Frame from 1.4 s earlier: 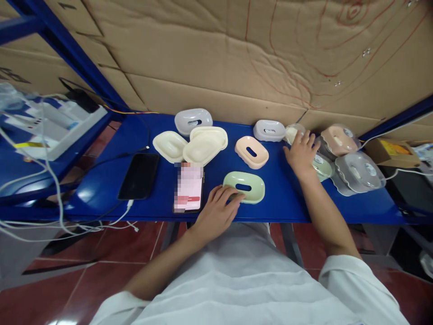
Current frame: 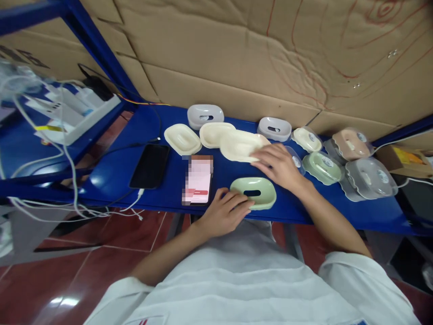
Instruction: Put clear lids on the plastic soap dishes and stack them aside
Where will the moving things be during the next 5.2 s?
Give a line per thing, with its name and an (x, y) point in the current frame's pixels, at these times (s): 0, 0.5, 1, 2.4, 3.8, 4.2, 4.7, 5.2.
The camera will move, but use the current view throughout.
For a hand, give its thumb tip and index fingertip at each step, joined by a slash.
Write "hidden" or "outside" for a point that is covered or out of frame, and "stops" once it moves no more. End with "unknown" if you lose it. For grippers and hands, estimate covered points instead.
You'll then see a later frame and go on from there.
green slotted soap dish insert: (253, 192) (250, 184) (253, 188) (262, 187) (336, 161) (325, 156) (323, 142) (329, 139)
cream soap dish base: (244, 146) (258, 198) hidden hidden hidden hidden hidden hidden
cream soap dish base: (306, 140) (306, 140) (306, 140) (306, 140) (295, 136) (289, 139) stops
clear lid with sticker: (292, 159) (292, 159) (291, 160) (264, 183) (338, 158) (327, 153) (325, 139) (331, 135)
clear lid with sticker: (308, 137) (308, 137) (308, 137) (308, 137) (296, 133) (290, 136) stops
green soap dish with lid: (323, 167) (323, 167) (323, 167) (323, 167) (323, 167) (318, 167) (319, 153) (320, 152)
left hand: (247, 210)/(253, 206) (246, 202)/(252, 197) (246, 206)/(252, 200) (248, 208)/(252, 186) (248, 209)/(253, 200) stops
right hand: (252, 164)/(249, 158) (268, 210)/(267, 204) (276, 187)/(277, 170) (271, 205)/(269, 188) (278, 139)/(284, 132) (314, 164)/(324, 141) (315, 149)/(331, 132) (294, 141)/(300, 126)

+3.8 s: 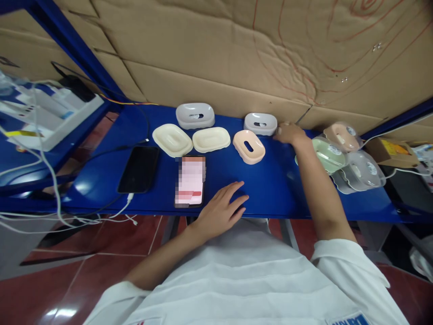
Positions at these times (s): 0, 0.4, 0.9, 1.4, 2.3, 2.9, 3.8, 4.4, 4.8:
green slotted soap dish insert: (327, 155) (317, 151) (314, 137) (319, 133) stops
peach slotted soap dish insert: (249, 146) (249, 146) (249, 146) (249, 146) (247, 177) (245, 170) (252, 173) (251, 173) (248, 173)
cream soap dish base: (287, 132) (281, 135) (281, 135) (280, 135) (280, 150) (259, 174) (254, 183) hidden hidden
clear lid with sticker: (329, 152) (318, 147) (316, 133) (321, 130) stops
clear lid with sticker: (288, 129) (283, 132) (283, 132) (282, 132) (286, 136) (286, 136) (285, 135) (253, 168) (249, 170)
green soap dish with lid: (318, 164) (310, 162) (311, 148) (311, 147) stops
left hand: (243, 208)/(247, 198) (243, 208)/(247, 198) (243, 208)/(248, 198) (243, 208)/(247, 198) (241, 202)/(248, 187) (236, 193)/(244, 181) (243, 189)/(248, 182) (243, 187)/(237, 163) (242, 187)/(236, 162)
right hand: (271, 136)/(277, 128) (307, 159)/(315, 136) (307, 144)/(322, 126) (286, 137)/(292, 122) (256, 173)/(249, 171) (262, 181)/(257, 157) (272, 156)/(274, 138) (265, 180)/(255, 163) (256, 187)/(244, 172)

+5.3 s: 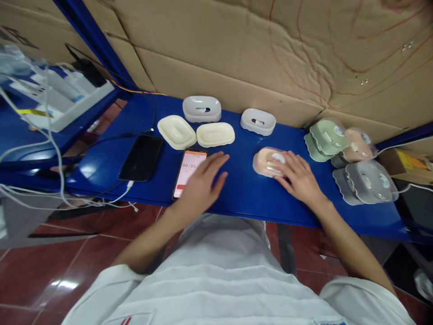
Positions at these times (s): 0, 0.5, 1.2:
peach slotted soap dish insert: (271, 163) (299, 144) (299, 144)
gray slotted soap dish insert: (258, 121) (256, 119) (238, 147)
cream soap dish base: (215, 135) (227, 138) hidden
clear lid with sticker: (272, 161) (301, 141) (301, 141)
left hand: (224, 171)/(228, 154) (222, 148)/(230, 147) (224, 158)/(226, 154)
right hand: (277, 177)/(272, 160) (260, 128)/(257, 122) (247, 161)/(240, 153)

